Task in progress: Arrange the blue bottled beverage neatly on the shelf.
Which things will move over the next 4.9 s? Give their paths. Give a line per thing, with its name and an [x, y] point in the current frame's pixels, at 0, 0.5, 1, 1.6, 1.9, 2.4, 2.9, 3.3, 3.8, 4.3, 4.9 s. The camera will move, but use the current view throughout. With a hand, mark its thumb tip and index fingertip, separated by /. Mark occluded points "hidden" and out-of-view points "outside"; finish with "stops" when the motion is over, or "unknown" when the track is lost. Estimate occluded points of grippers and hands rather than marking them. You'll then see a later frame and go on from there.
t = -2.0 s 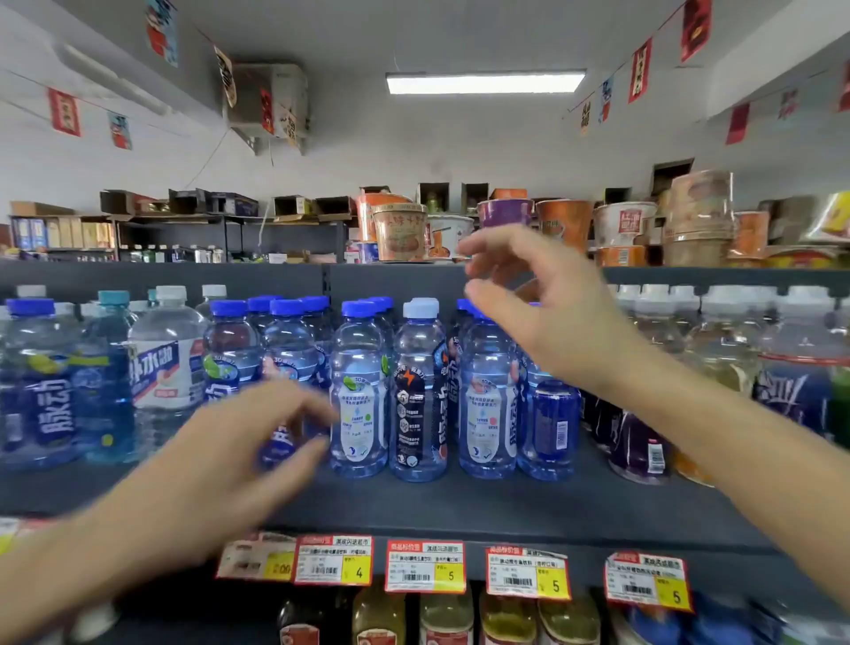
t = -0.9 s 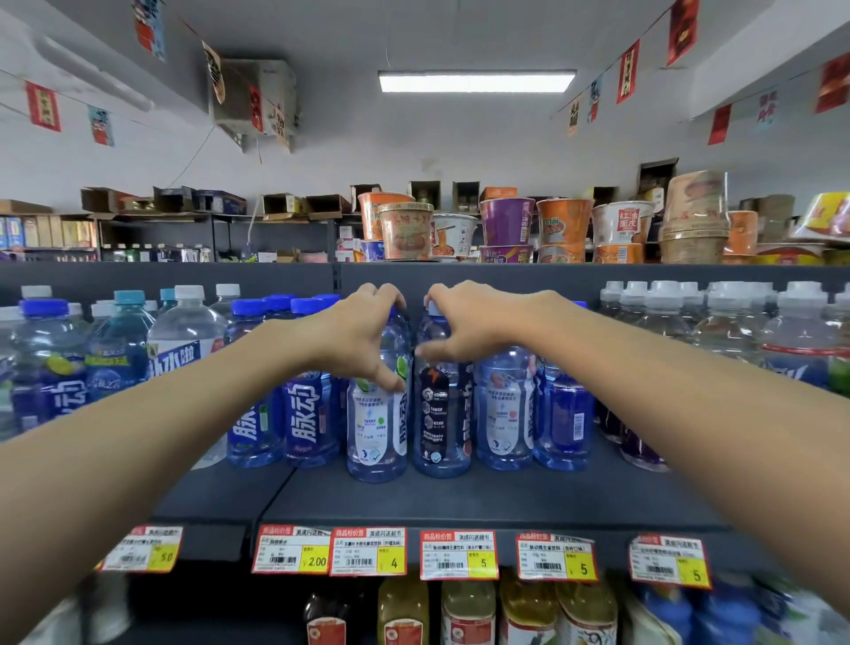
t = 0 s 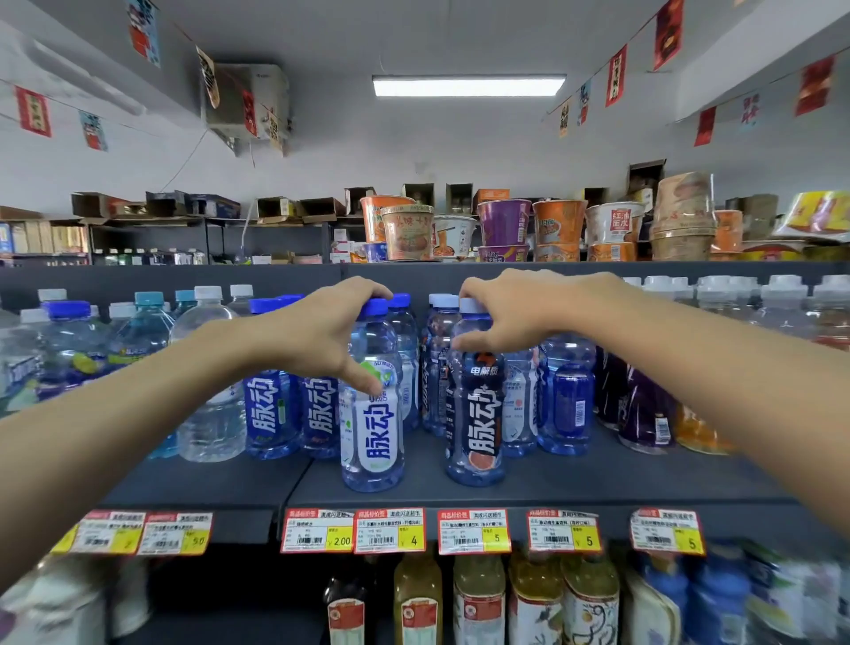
Mizone bottle with white lime label: [372, 402] [362, 402] [358, 403] [358, 403] [358, 403] [358, 403] [358, 403] [358, 403] [358, 402] [389, 403] [392, 402]
Mizone bottle with black electrolyte label: [474, 398] [491, 399] [497, 398] [497, 398] [497, 398] [497, 398] [497, 398] [497, 398] [495, 399] [462, 401] [457, 401]
left hand: [382, 392]/[389, 293] [374, 397]/[385, 296] [416, 268]/[416, 269] [413, 313]/[412, 297] [389, 308]/[407, 298] [412, 317]/[411, 310] [408, 316]/[407, 310] [417, 294]/[409, 295] [408, 343]/[386, 319] [412, 350]/[414, 307] [417, 350]/[417, 299]
right hand: [447, 339]/[462, 290] [460, 357]/[469, 308] [434, 287]/[444, 275] [439, 312]/[426, 298] [438, 308]/[434, 302] [429, 312]/[439, 308] [445, 311]/[431, 305] [439, 302]/[429, 292] [449, 351]/[480, 320] [427, 358]/[439, 314] [433, 369]/[430, 302]

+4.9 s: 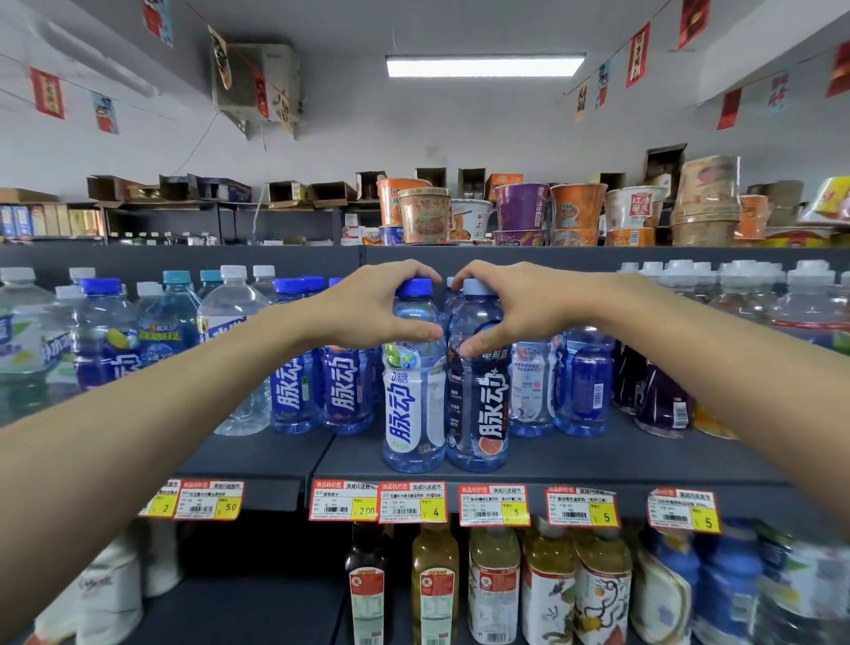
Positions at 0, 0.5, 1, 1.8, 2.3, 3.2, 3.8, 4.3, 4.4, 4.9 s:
Mizone bottle with white peach label: [533, 370] [533, 370] [533, 370] [533, 370] [536, 365] [542, 366] [548, 370] [548, 384] stops
Mizone bottle with blue pineapple label: [582, 363] [582, 363] [582, 363] [582, 363] [582, 362] [597, 366] [600, 368] [638, 379] stops
left hand: [440, 329]/[440, 280] [431, 325]/[430, 277] [432, 327]/[431, 277] [558, 282]/[539, 246] [555, 312]/[523, 296] [567, 329]/[548, 285] [583, 360]/[547, 308] [589, 362]/[540, 310] [583, 360]/[550, 307] [578, 361]/[557, 308]
right hand: [456, 348]/[452, 284] [459, 350]/[469, 283] [456, 349]/[466, 285] [557, 281]/[555, 245] [569, 308]/[569, 283] [591, 318]/[573, 284] [596, 347]/[582, 291] [630, 352]/[610, 294] stops

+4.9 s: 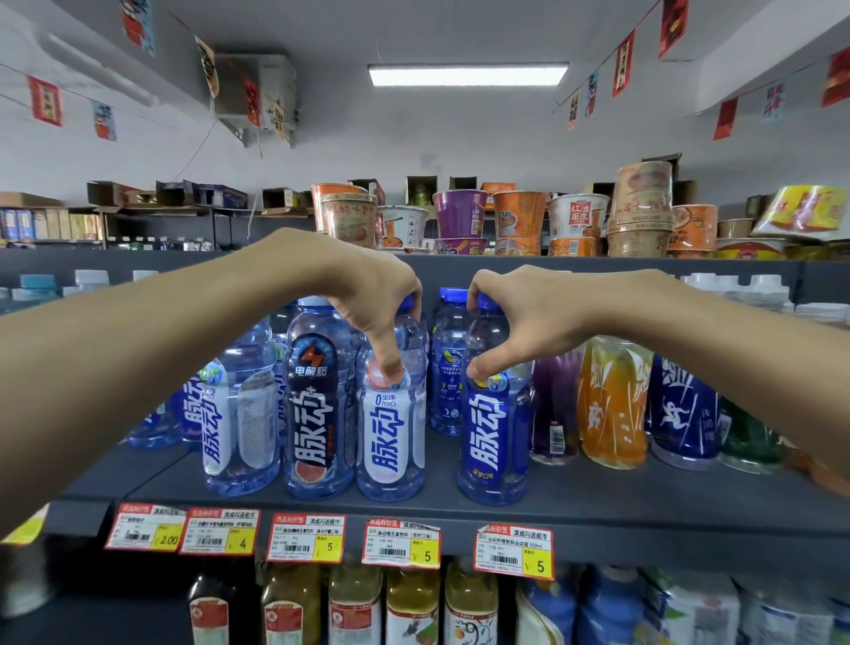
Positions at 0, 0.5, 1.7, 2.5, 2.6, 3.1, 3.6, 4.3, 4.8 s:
Mizone bottle with blue pineapple label: [495, 404] [495, 404] [495, 404] [495, 404] [495, 404] [495, 404] [482, 402] [471, 401] [460, 401]
Mizone bottle with blue pineapple label: [450, 364] [450, 364] [455, 370] [455, 378] stops
left hand: [405, 380]/[412, 320] [463, 286]/[435, 294] [408, 300]/[423, 290] [402, 297]/[413, 293] [400, 297]/[414, 292] [430, 249]/[429, 252] [415, 367]/[425, 326] [406, 390]/[428, 329] [409, 387]/[425, 328]
right hand: [467, 372]/[475, 308] [448, 251]/[459, 269] [455, 303]/[446, 293] [449, 308]/[446, 300] [449, 309]/[444, 301] [451, 258]/[470, 266] [474, 362]/[470, 302] [454, 368]/[468, 309] [462, 361]/[446, 313]

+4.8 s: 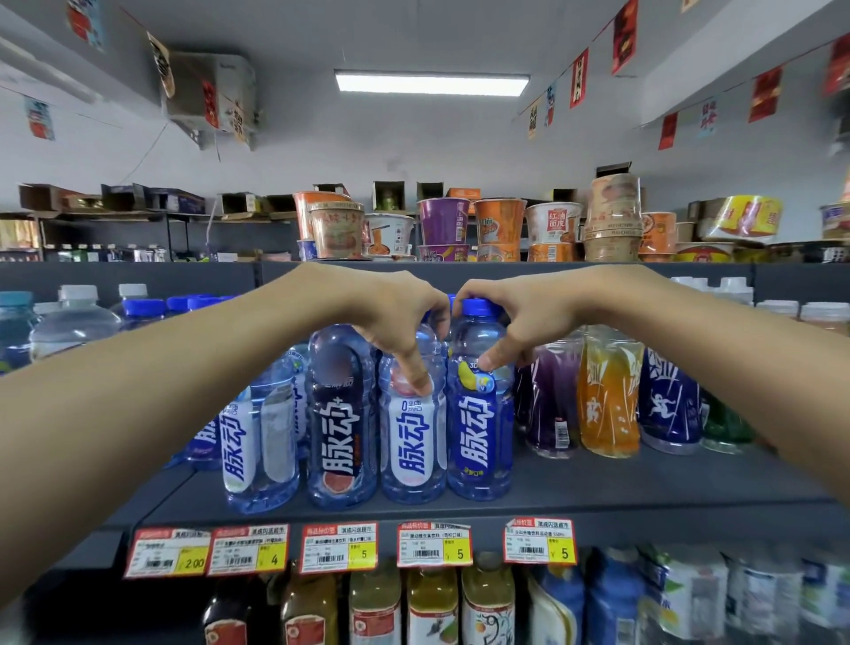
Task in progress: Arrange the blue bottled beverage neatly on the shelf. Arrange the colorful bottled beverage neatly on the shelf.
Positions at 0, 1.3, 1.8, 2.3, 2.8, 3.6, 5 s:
Mizone bottle with white peach label: [413, 408] [443, 427] stops
purple Scream drink bottle: [552, 375] [552, 375] [565, 378] [565, 383] [568, 382] [557, 391] [532, 399]
orange Scream drink bottle: [610, 372] [610, 372] [612, 377] [616, 379] [612, 378] [640, 386] [671, 396]
purple Scream drink bottle: hidden hidden hidden hidden hidden [607, 358] [551, 362]
orange Scream drink bottle: hidden hidden hidden hidden hidden [627, 364] [596, 360]
left hand: [435, 392]/[442, 335] [591, 341]/[567, 270] [607, 349]/[576, 278] [611, 357]/[582, 288] [614, 371]/[595, 287] [599, 374]/[587, 289] [563, 295]/[544, 277]
right hand: [482, 366]/[460, 320] [603, 322]/[598, 277] [607, 345]/[592, 288] [619, 356]/[599, 283] [621, 362]/[603, 283] [662, 369]/[632, 285] [596, 296]/[567, 280]

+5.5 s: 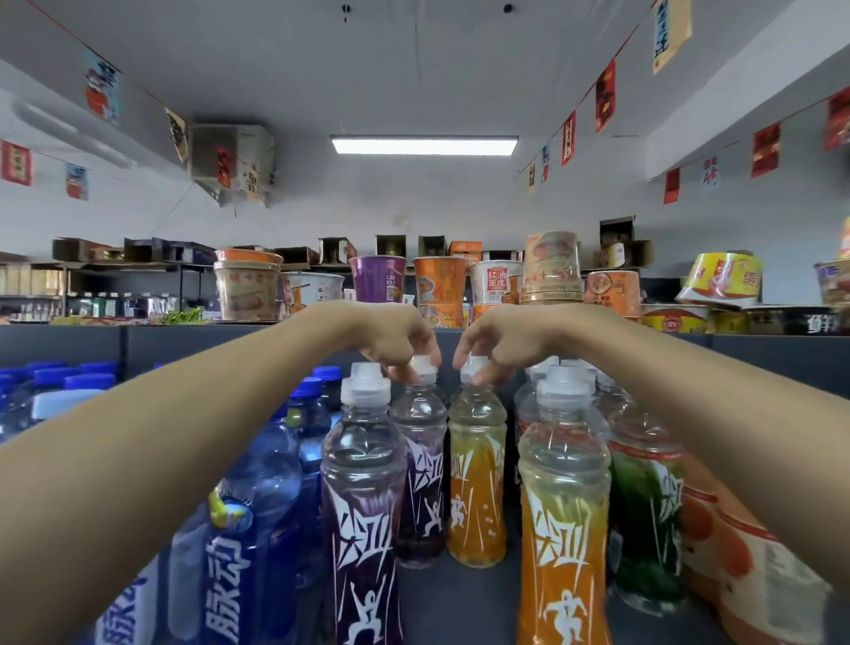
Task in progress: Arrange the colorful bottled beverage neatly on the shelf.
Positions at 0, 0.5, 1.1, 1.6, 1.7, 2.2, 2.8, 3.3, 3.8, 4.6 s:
purple Scream drink bottle: [364, 519] [364, 519] [364, 519] [364, 519] [364, 519] [364, 519] [364, 519] [364, 519] [376, 521] [407, 503]
orange Scream drink bottle: [564, 519] [564, 519] [564, 519] [564, 519] [564, 519] [564, 519] [564, 519] [564, 519] [557, 521] [506, 507]
purple Scream drink bottle: [420, 465] [420, 467] [419, 467] [421, 466] [420, 466] [421, 473] [420, 472] [438, 457] stops
left hand: [412, 376]/[434, 365] [432, 385]/[437, 367] [436, 390]/[435, 370] [435, 396]/[439, 369] [432, 393]/[435, 372] [424, 392]/[432, 375] [428, 399]/[434, 375] [448, 427]/[419, 426] [403, 404]/[400, 365] [433, 626]/[401, 573]
right hand: [471, 381]/[455, 367] [465, 379]/[460, 370] [450, 382]/[488, 377] [463, 398]/[467, 352] [463, 397]/[463, 351] [467, 403]/[486, 382] [460, 402]/[475, 358] [474, 406]/[521, 420] [508, 426]/[564, 354] [485, 620]/[509, 571]

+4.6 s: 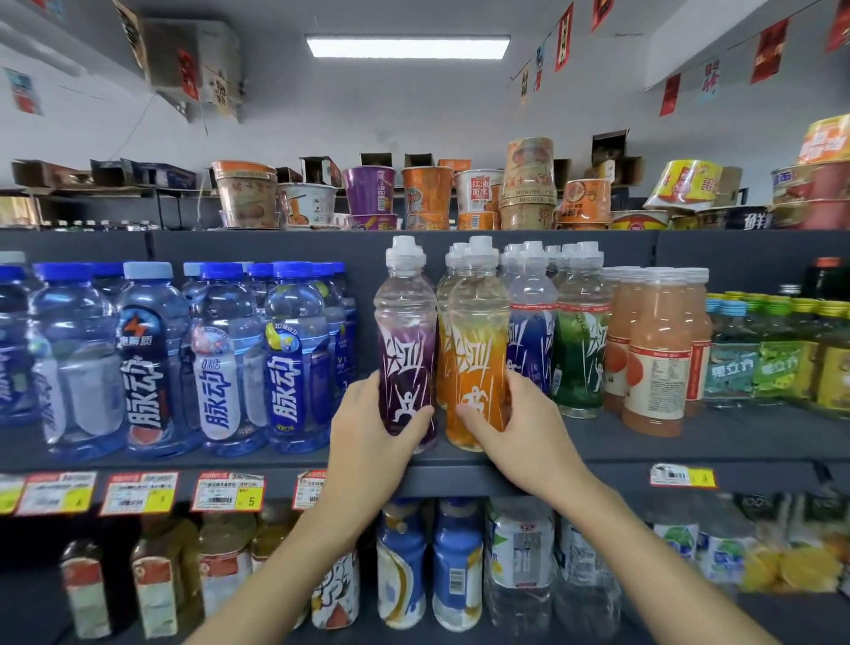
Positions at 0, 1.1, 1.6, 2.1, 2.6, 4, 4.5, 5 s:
purple Scream drink bottle: [405, 346] [402, 347] [425, 348] stops
blue Scream drink bottle: [531, 332] [531, 332] [531, 332] [531, 332] [533, 345] [555, 350] [550, 354] [542, 353]
green Scream drink bottle: [582, 332] [582, 332] [582, 332] [582, 332] [575, 343] [600, 349] stops
left hand: [426, 409]/[403, 382] [419, 410]/[387, 381] [502, 393]/[487, 350] [584, 328]/[571, 259] [566, 323]/[527, 241] [588, 327]/[573, 260] [569, 316]/[572, 259] [553, 315]/[562, 261]
right hand: [459, 402]/[477, 381] [455, 410]/[480, 380] [565, 380]/[571, 351] [612, 303]/[618, 271] [561, 297]/[579, 234] [597, 305]/[587, 242] [604, 312]/[588, 244] [599, 307]/[591, 240]

